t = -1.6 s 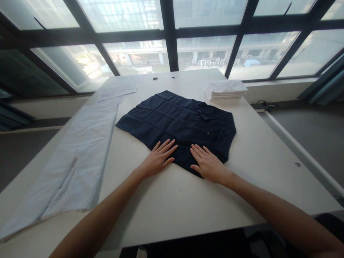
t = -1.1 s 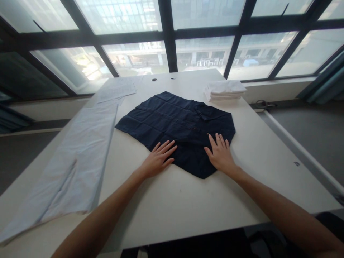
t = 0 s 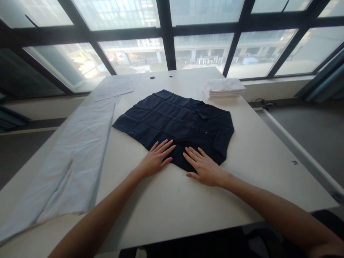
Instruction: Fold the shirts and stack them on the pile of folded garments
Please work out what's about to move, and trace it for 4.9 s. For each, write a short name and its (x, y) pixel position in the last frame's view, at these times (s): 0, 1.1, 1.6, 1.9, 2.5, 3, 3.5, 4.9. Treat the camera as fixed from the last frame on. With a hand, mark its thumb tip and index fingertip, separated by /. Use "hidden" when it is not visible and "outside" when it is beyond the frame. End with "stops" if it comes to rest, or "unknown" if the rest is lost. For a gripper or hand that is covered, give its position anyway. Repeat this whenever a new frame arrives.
navy button-up shirt: (176, 129) (180, 131) (181, 133) (182, 134) (183, 134) (183, 134) (183, 135) (183, 124)
right hand: (186, 174)/(182, 155) (211, 144)/(219, 135) (221, 140)/(220, 130) (225, 140)/(220, 131) (238, 161)/(225, 154) (232, 159)/(220, 153) (240, 152)/(234, 150) (187, 139)/(185, 127)

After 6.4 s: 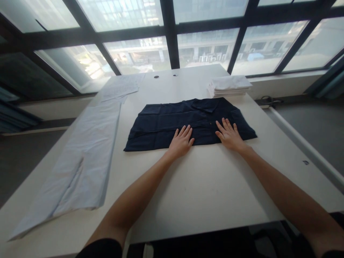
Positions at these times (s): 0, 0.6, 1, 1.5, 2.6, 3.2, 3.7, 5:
left hand: (194, 139)/(193, 129) (194, 139)/(193, 129) (194, 139)/(192, 129) (193, 139)/(194, 129) (150, 138)/(147, 129) unknown
right hand: (216, 132)/(216, 122) (228, 126)/(229, 118) (211, 133)/(207, 122) (206, 139)/(201, 131) (206, 139)/(201, 130) (215, 135)/(214, 123) (217, 134)/(216, 124) (217, 141)/(215, 127)

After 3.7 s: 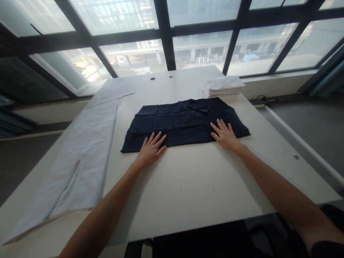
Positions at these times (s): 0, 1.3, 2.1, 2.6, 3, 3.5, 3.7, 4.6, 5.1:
navy button-up shirt: (185, 125) (185, 125) (181, 125) (181, 132) (181, 134) (179, 134) (179, 134) (182, 135) (182, 132)
left hand: (166, 146)/(166, 135) (161, 145)/(162, 135) (157, 141)/(156, 133) (170, 149)/(173, 142) (165, 143)/(166, 140) (167, 146)/(168, 136) (178, 158)/(184, 149) (165, 143)/(164, 141) (183, 163)/(183, 148)
right hand: (212, 132)/(211, 123) (213, 139)/(210, 126) (226, 133)/(221, 136) (221, 148)/(217, 154) (212, 151)/(207, 156) (218, 135)/(212, 136) (218, 134)/(212, 135) (198, 164)/(196, 163) (210, 139)/(202, 136)

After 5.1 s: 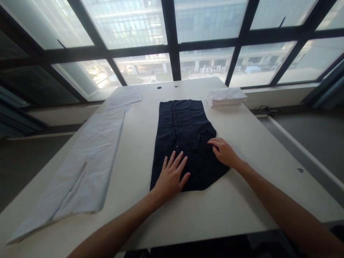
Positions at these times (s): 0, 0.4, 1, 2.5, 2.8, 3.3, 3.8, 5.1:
navy button-up shirt: (185, 140) (185, 139) (178, 152) (186, 155) (187, 153) (190, 148) stops
left hand: (186, 170)/(186, 156) (183, 172)/(186, 158) (156, 182)/(162, 168) (144, 159)/(135, 148) (148, 158)/(141, 147) (148, 146)/(146, 136) (150, 181)/(155, 168) (144, 168)/(147, 167)
right hand: (213, 147)/(205, 144) (211, 148)/(204, 147) (199, 161)/(194, 162) (216, 145)/(212, 138) (215, 147)/(212, 139) (215, 151)/(213, 143) (227, 162)/(221, 153) (241, 168)/(229, 163)

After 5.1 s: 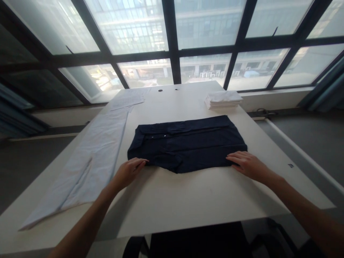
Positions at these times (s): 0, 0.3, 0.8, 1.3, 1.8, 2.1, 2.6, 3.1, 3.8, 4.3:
navy button-up shirt: (188, 144) (187, 142) (186, 136) stops
left hand: (146, 163)/(148, 163) (146, 158)/(145, 162) (147, 139)/(146, 141) (161, 138)/(163, 132) (179, 140)/(180, 132) stops
right hand: (235, 163)/(224, 158) (244, 158)/(233, 154) (234, 132)/(232, 131) (220, 132)/(219, 125) (185, 142)/(184, 133) (200, 137)/(201, 128) (227, 132)/(233, 126) (229, 132)/(233, 126) (187, 138)/(189, 129) (188, 137)/(190, 128)

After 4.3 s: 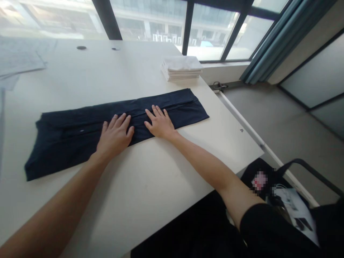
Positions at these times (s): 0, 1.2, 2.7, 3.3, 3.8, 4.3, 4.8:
right hand: (145, 123)/(146, 110) (141, 126)/(139, 114) (166, 116)/(164, 107) (189, 103)/(193, 97) (167, 116)/(164, 106) (174, 109)/(176, 102) (180, 107)/(183, 100)

